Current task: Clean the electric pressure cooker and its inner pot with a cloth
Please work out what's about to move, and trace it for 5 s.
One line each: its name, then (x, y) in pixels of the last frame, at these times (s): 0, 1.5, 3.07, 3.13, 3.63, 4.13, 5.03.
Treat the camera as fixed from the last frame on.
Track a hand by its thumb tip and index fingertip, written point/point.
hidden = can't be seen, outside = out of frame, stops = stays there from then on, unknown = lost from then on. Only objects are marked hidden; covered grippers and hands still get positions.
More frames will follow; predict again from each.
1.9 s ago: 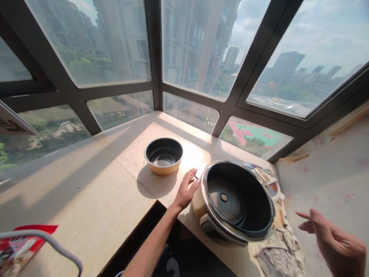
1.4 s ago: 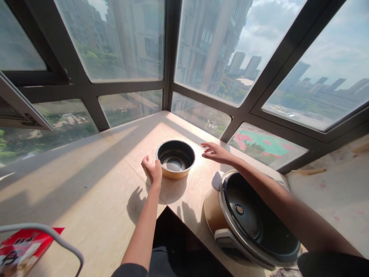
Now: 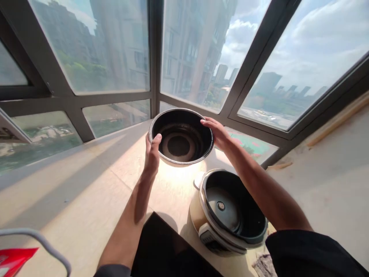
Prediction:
black-lined inner pot: (181, 138) (244, 196) (231, 200) stops
gold and white pressure cooker body: (228, 212) (228, 212) (228, 212) (228, 212) (228, 212) (218, 216) (221, 214)
white and brown pressure cooker lid: (253, 185) (253, 185) (253, 185) (253, 185) (253, 185) (249, 186) (274, 152)
left hand: (165, 134)/(162, 126) (215, 185)/(213, 169) (206, 189)/(197, 174) (206, 189)/(196, 174) (200, 171)/(194, 167) (204, 172)/(199, 174) (202, 173)/(201, 173)
right hand: (199, 123)/(198, 121) (269, 192)/(263, 180) (251, 200)/(248, 184) (250, 199)/(247, 185) (262, 178)/(259, 175) (243, 174)/(249, 174) (282, 137)/(282, 139)

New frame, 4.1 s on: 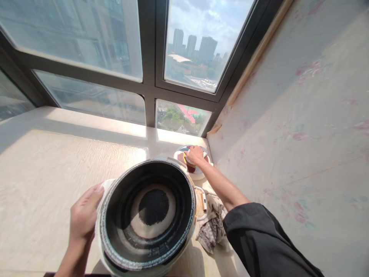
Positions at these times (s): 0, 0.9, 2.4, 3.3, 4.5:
gold and white pressure cooker body: (148, 227) (154, 219) (149, 233) (148, 238) (151, 241)
white and brown pressure cooker lid: (192, 162) (194, 126) (125, 244) (128, 243) (135, 235)
right hand: (185, 151)/(191, 149) (201, 102)/(203, 105) (143, 182)/(147, 170) (136, 185)/(143, 173) (138, 187)/(151, 174)

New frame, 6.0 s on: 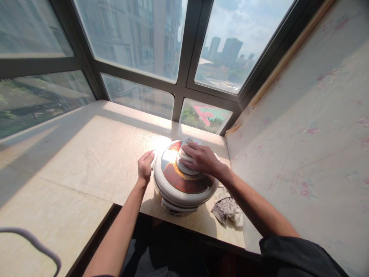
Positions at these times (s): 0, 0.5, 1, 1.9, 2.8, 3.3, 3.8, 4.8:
gold and white pressure cooker body: (180, 197) (181, 199) (181, 198) (180, 199) (179, 198) (179, 198) (204, 194) (214, 188)
white and brown pressure cooker lid: (186, 170) (185, 170) (185, 170) (186, 171) (183, 168) (183, 170) (207, 169) (225, 166)
right hand: (179, 160)/(183, 153) (180, 160)/(182, 152) (181, 160)/(181, 151) (183, 163)/(185, 146) (222, 175)/(210, 168) (220, 175)/(209, 174) (240, 173)/(234, 170) (255, 181)/(248, 175)

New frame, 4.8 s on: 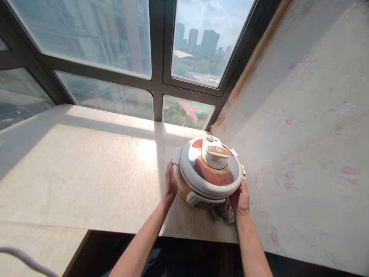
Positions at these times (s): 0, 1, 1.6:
left hand: (168, 165)/(177, 163) (147, 193)/(152, 196) (147, 193)/(153, 195)
right hand: (241, 178)/(234, 171) (160, 202)/(158, 205) (160, 203)/(158, 205)

